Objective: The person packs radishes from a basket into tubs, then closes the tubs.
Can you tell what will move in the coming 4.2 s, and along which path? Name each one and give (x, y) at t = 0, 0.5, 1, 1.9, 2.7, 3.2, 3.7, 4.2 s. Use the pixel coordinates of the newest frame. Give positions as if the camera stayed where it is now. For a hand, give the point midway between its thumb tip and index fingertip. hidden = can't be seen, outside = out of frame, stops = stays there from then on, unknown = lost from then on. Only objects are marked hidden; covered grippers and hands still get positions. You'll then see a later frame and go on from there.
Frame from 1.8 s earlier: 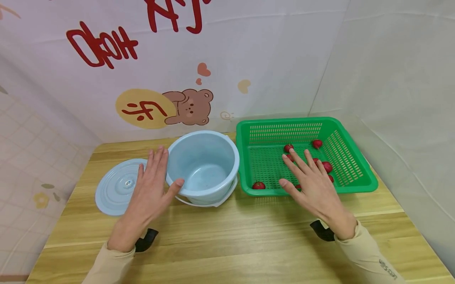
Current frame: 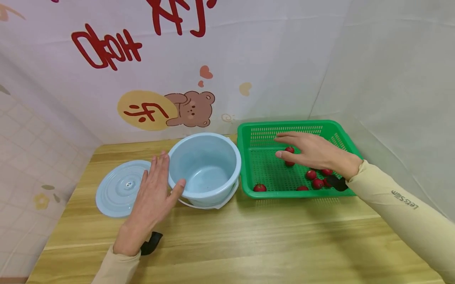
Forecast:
red radish: (260, 188) (260, 188) (260, 188) (258, 189) (258, 184) (266, 165) (268, 153) (267, 147)
right hand: (278, 148) (265, 160) (259, 178) (259, 191) (260, 186) (268, 168) (273, 155) (271, 149)

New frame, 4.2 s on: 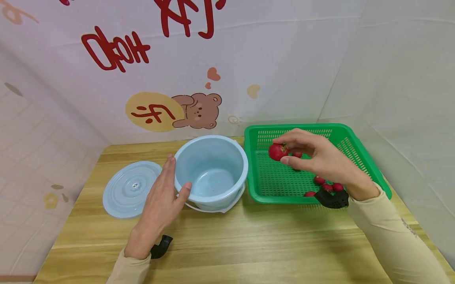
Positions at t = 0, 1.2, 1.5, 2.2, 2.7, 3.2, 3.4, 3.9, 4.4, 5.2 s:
red radish: (277, 151) (237, 161) (230, 164) (224, 171) (234, 184) stops
right hand: (280, 153) (235, 163) (228, 166) (219, 173) (219, 173) (247, 170) (265, 163) (294, 144) (298, 139) (299, 145)

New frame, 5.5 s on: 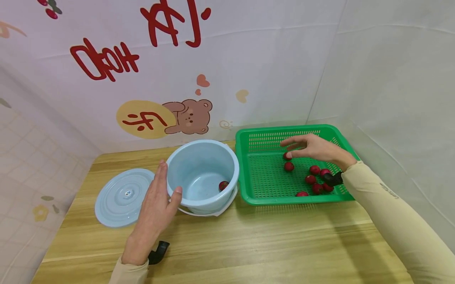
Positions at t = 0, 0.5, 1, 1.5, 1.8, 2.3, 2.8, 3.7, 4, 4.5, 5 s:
red radish: (289, 166) (289, 166) (288, 166) (287, 166) (287, 166) (287, 162) (287, 156) (292, 141) (291, 139) (283, 142) (267, 150)
right hand: (286, 151) (286, 156) (286, 163) (286, 165) (286, 166) (287, 162) (288, 155) (293, 139) (293, 136) (286, 139) (270, 150)

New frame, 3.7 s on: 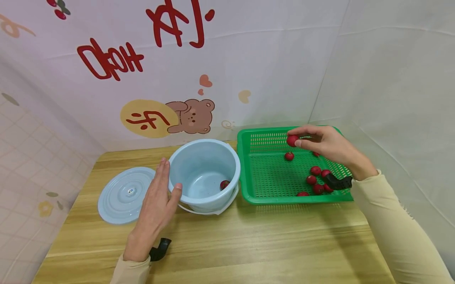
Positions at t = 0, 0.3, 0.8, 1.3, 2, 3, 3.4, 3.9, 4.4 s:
red radish: (293, 140) (292, 138) (284, 141) (269, 149) (238, 159) (213, 175) (212, 177) (209, 186) (206, 196)
right hand: (294, 138) (294, 136) (287, 139) (271, 149) (238, 160) (209, 178) (208, 180) (211, 180) (239, 176)

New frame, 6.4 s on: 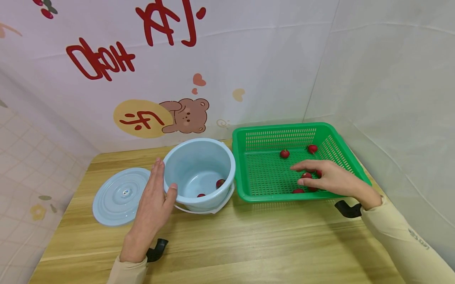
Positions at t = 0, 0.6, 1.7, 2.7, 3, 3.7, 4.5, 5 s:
red radish: (298, 191) (298, 191) (296, 191) (299, 183) (303, 178) (303, 170) (275, 169) (248, 172)
right hand: (297, 178) (294, 187) (297, 193) (299, 185) (302, 180) (305, 174) (278, 173) (250, 175)

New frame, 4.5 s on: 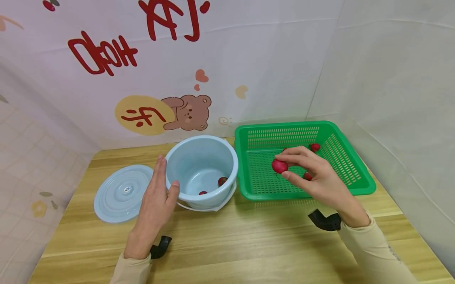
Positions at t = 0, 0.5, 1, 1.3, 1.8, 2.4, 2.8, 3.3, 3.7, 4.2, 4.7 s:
red radish: (279, 166) (252, 168) (232, 164) (225, 161) (212, 162) (209, 164) (194, 191) stops
right hand: (282, 170) (254, 173) (234, 169) (226, 165) (212, 166) (207, 167) (209, 164) (222, 166) (247, 157) (273, 137) (281, 130)

